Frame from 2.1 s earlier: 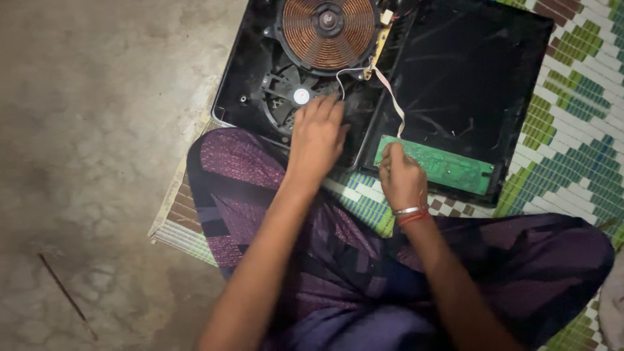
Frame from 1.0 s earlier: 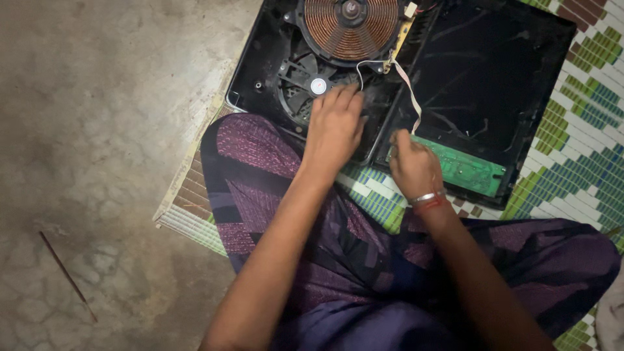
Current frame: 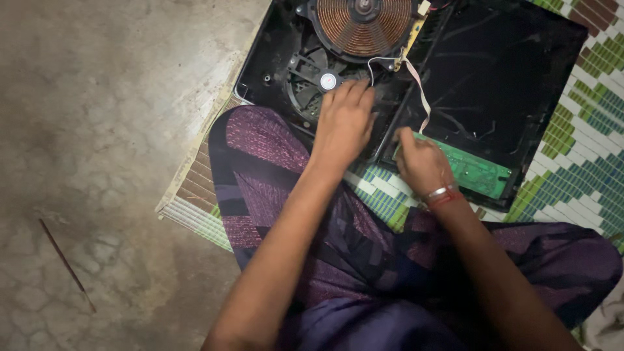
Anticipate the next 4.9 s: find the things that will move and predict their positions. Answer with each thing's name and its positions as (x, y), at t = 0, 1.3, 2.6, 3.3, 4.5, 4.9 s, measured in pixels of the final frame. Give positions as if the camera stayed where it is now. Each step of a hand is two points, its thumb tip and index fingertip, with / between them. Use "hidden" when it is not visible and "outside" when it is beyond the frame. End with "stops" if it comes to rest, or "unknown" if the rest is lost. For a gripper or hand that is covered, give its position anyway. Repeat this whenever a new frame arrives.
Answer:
left hand: (372, 116)/(371, 88) (374, 119)/(375, 90) (401, 187)/(405, 184) (403, 200)/(408, 201) (375, 114)/(362, 101) (375, 114)/(361, 102)
right hand: (399, 154)/(399, 138) (397, 166)/(399, 165) (416, 203)/(421, 194) (430, 210)/(432, 201) (406, 156)/(407, 153) (403, 159)/(404, 155)

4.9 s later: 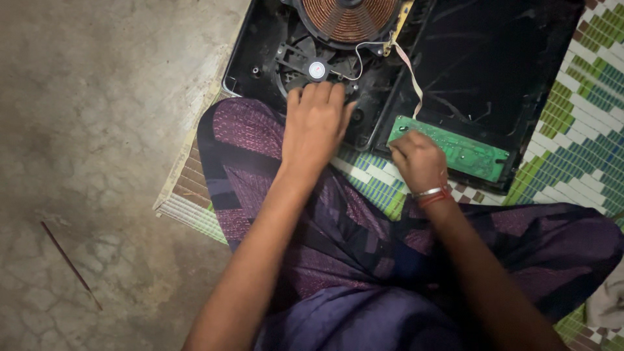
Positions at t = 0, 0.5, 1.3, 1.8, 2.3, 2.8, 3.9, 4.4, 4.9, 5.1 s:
left hand: (355, 106)/(340, 94) (352, 105)/(339, 93) (353, 105)/(339, 93) (355, 107)/(341, 97) (358, 113)/(344, 107) (361, 118)/(352, 105) (359, 114)/(351, 101) (361, 112)/(353, 101) stops
right hand: (392, 149)/(393, 146) (392, 148)/(392, 145) (393, 148)/(395, 143) (466, 142)/(471, 137) (469, 116)/(473, 114) (585, 179)/(590, 170) (511, 175)/(507, 174) (515, 176)/(513, 173) (497, 183)/(508, 185) (492, 179)/(511, 182)

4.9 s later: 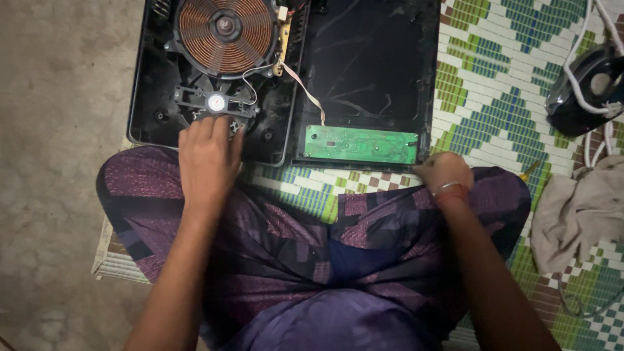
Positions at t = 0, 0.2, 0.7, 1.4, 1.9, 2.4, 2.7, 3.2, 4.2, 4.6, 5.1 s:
left hand: (242, 131)/(230, 124) (243, 130)/(230, 125) (244, 132)/(230, 125) (354, 200)/(356, 170) (375, 205)/(368, 169) (369, 205)/(363, 168) stops
right hand: (416, 168)/(427, 167) (411, 165)/(430, 164) (413, 164)/(430, 163) (443, 161)/(444, 155) (438, 160)/(440, 155) (430, 157)/(441, 151) (430, 157)/(438, 152) (432, 153)/(437, 148) (429, 157)/(436, 153) stops

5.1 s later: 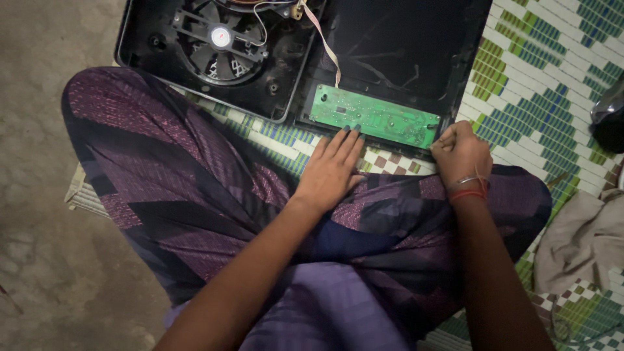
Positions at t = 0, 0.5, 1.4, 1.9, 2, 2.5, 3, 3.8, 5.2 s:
yellow screwdriver: (554, 183) (554, 183) (541, 185) (537, 185) (538, 187) (429, 184) (422, 189) (572, 195) (426, 127)
left hand: (361, 181)/(359, 138) (361, 180)/(359, 137) (360, 182)/(359, 140) (366, 177)/(365, 138) (365, 176)/(365, 137) (346, 156)/(356, 141) (339, 173)/(345, 174) (374, 184)/(370, 143) (356, 180)/(348, 138)
right hand: (436, 145)/(446, 141) (432, 143)/(445, 138) (506, 148)/(521, 146) (526, 191)/(531, 201) (524, 187)/(531, 197) (442, 190)/(445, 172) (431, 181)/(424, 178) (581, 193)/(561, 190) (426, 123)/(435, 117)

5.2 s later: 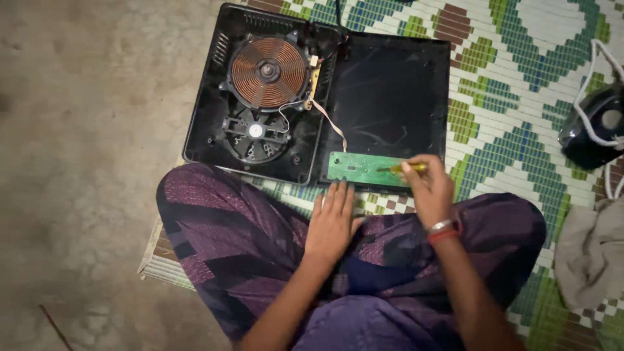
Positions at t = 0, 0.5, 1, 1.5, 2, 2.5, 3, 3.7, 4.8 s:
yellow screwdriver: (403, 169) (390, 165) stops
right hand: (407, 167)/(412, 161) (392, 164)/(394, 157) (385, 163)/(388, 157) stops

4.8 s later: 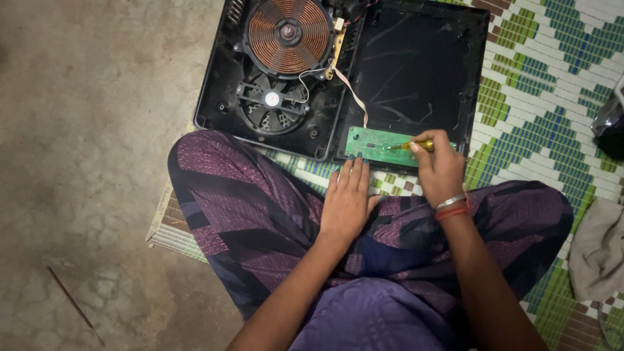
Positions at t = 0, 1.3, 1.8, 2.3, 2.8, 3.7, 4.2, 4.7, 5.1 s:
yellow screwdriver: (413, 145) (473, 167) (460, 164) stops
left hand: (380, 198)/(364, 162) (393, 163)/(398, 157) (370, 159)/(372, 150) (382, 146)/(383, 141) (380, 146)/(385, 143) (376, 147)/(380, 142) (377, 145)/(380, 142) (376, 146)/(381, 144) (374, 145)/(381, 137)
right hand: (416, 144)/(419, 138) (492, 169)/(495, 165) (480, 166)/(480, 162) (478, 164)/(479, 160) stops

